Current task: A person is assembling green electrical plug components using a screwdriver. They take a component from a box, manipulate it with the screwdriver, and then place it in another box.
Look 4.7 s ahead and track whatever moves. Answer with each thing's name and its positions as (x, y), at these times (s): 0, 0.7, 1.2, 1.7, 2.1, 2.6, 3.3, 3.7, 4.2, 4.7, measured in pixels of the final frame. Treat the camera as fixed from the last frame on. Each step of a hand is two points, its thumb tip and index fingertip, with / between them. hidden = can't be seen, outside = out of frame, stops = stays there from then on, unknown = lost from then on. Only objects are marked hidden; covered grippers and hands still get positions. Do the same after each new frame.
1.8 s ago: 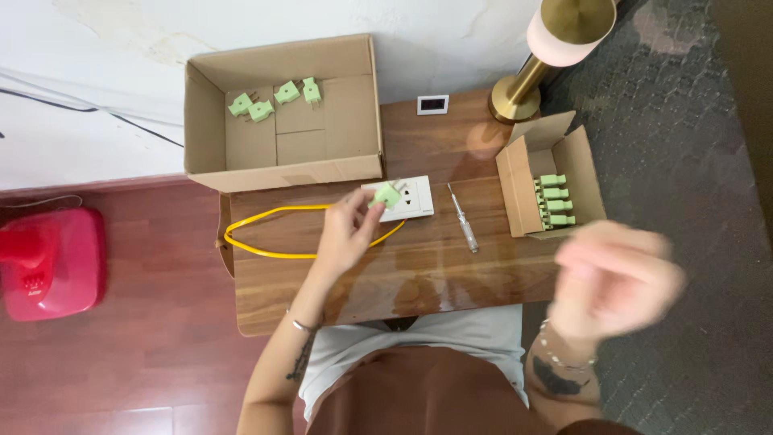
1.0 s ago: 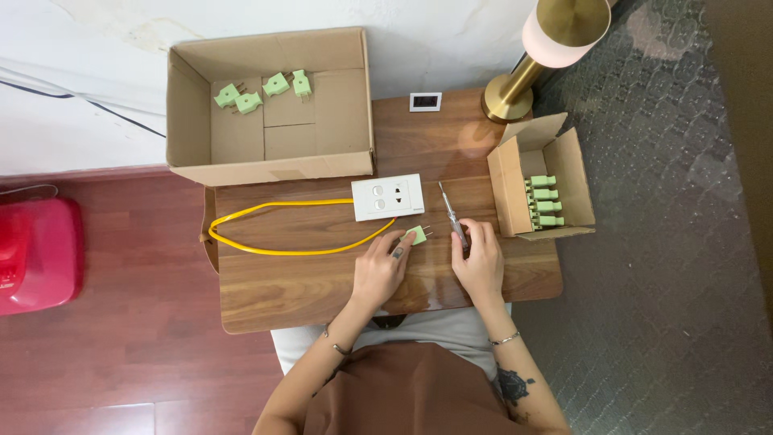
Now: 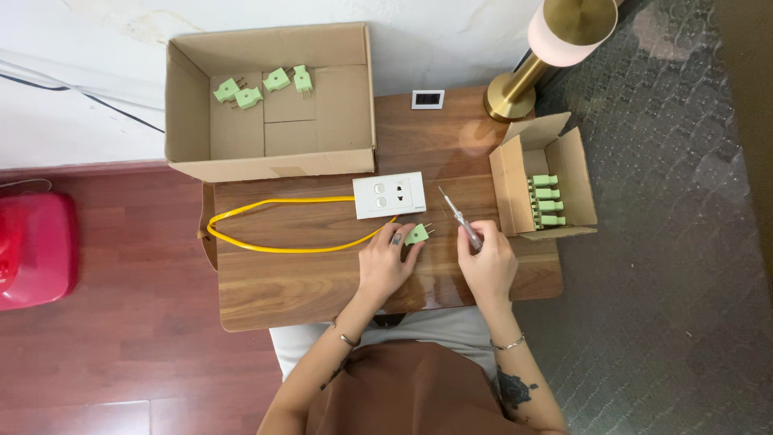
clear-handled screwdriver: (459, 217) (443, 223) (437, 223) (425, 222) (423, 225) (430, 229) (427, 228) (430, 234) (432, 228) (427, 227)
right hand: (462, 232)/(473, 231) (434, 225)/(441, 219) (427, 224)/(439, 221) (414, 225)/(422, 219) (414, 229)/(417, 224) (431, 230)/(419, 224) (417, 230)/(426, 227) (429, 230)/(419, 235) (419, 232)/(430, 225) (417, 239)/(417, 214)

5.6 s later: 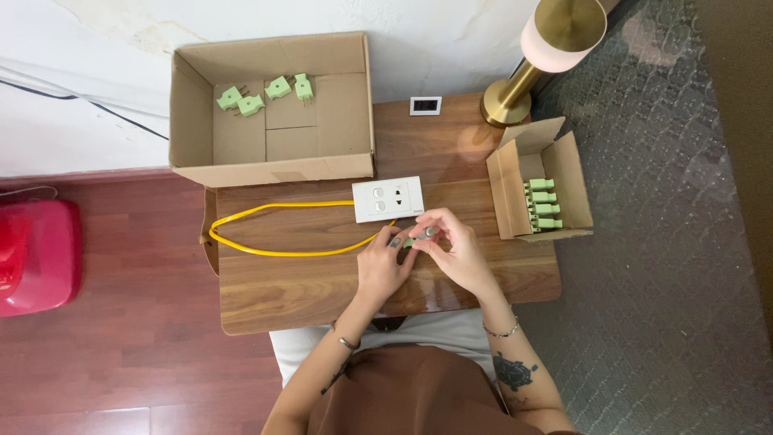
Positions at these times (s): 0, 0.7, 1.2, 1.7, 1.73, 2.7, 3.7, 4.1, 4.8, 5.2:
right hand: (412, 243)/(416, 217) (421, 235)/(414, 215) (412, 238)/(418, 228) (416, 241)/(412, 214) (414, 243)/(413, 214) (415, 243)/(417, 219) (408, 249)/(415, 233) (422, 234)/(418, 230) (413, 240)/(418, 228) (427, 229)/(413, 221)

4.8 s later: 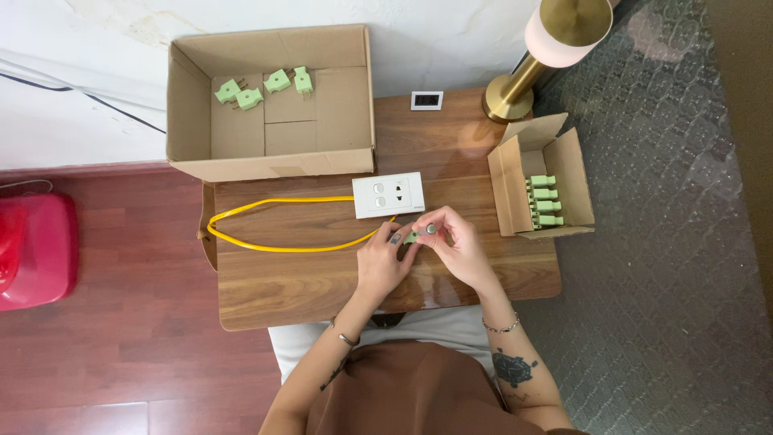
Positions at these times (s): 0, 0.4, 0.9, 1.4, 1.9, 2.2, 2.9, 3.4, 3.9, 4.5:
clear-handled screwdriver: (426, 230) (425, 225) (428, 232) (428, 227) (424, 226) (428, 232) (440, 229) (467, 215) (463, 207) (463, 207)
right hand: (414, 236)/(419, 224) (428, 226)/(414, 217) (414, 238)/(421, 226) (425, 228)/(412, 220) (425, 232)/(418, 210) (416, 236)/(422, 226) (439, 231)/(435, 220) (463, 228)/(468, 231) (453, 233)/(448, 232) (436, 239)/(433, 232)

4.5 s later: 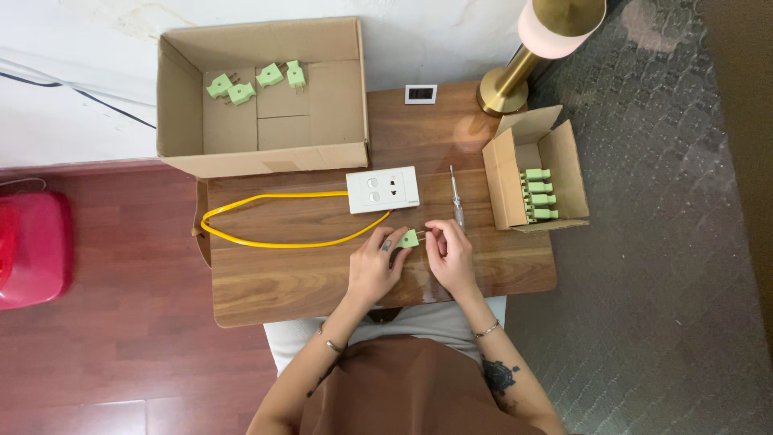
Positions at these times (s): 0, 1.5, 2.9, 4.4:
green plug cover: (408, 238) (406, 243) (420, 222) (418, 216)
right hand: (430, 233)/(426, 225) (413, 255)/(412, 235) (430, 227)/(429, 215) (430, 236)/(424, 231)

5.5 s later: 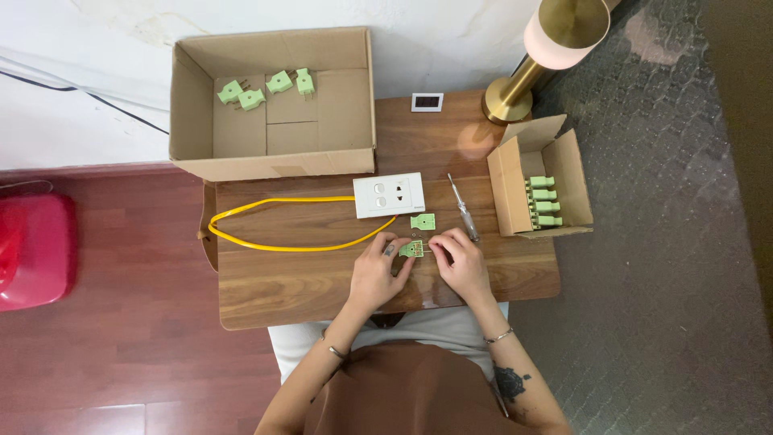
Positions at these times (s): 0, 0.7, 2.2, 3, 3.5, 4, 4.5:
left hand: (411, 261)/(410, 244) (411, 259)/(409, 243) (411, 259)/(410, 242) (385, 230)/(385, 223) (386, 239)/(386, 237) (392, 259)/(394, 258) (388, 252)/(394, 254)
right hand: (432, 245)/(430, 245) (442, 238)/(440, 235) (438, 242)/(437, 239) (420, 256)/(419, 242) stops

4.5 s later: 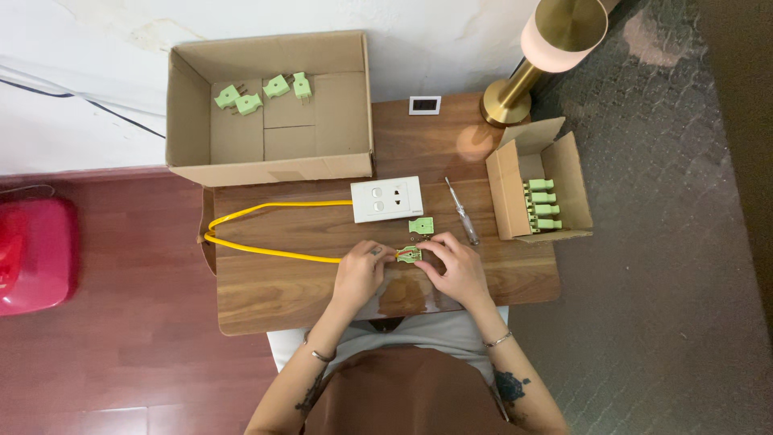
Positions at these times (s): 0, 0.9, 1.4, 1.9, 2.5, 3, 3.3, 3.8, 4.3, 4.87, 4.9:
metal plug prong: hidden hidden (429, 242) (430, 242) (422, 254) stops
right hand: (418, 262)/(418, 247) (417, 262)/(418, 247) (432, 248)/(430, 243) (435, 246)/(435, 243) (425, 256)/(424, 257) (425, 256)/(423, 259) (422, 257)/(419, 256) (423, 256)/(420, 253) (436, 239)/(436, 236) (430, 247)/(428, 248) (430, 248)/(428, 249)

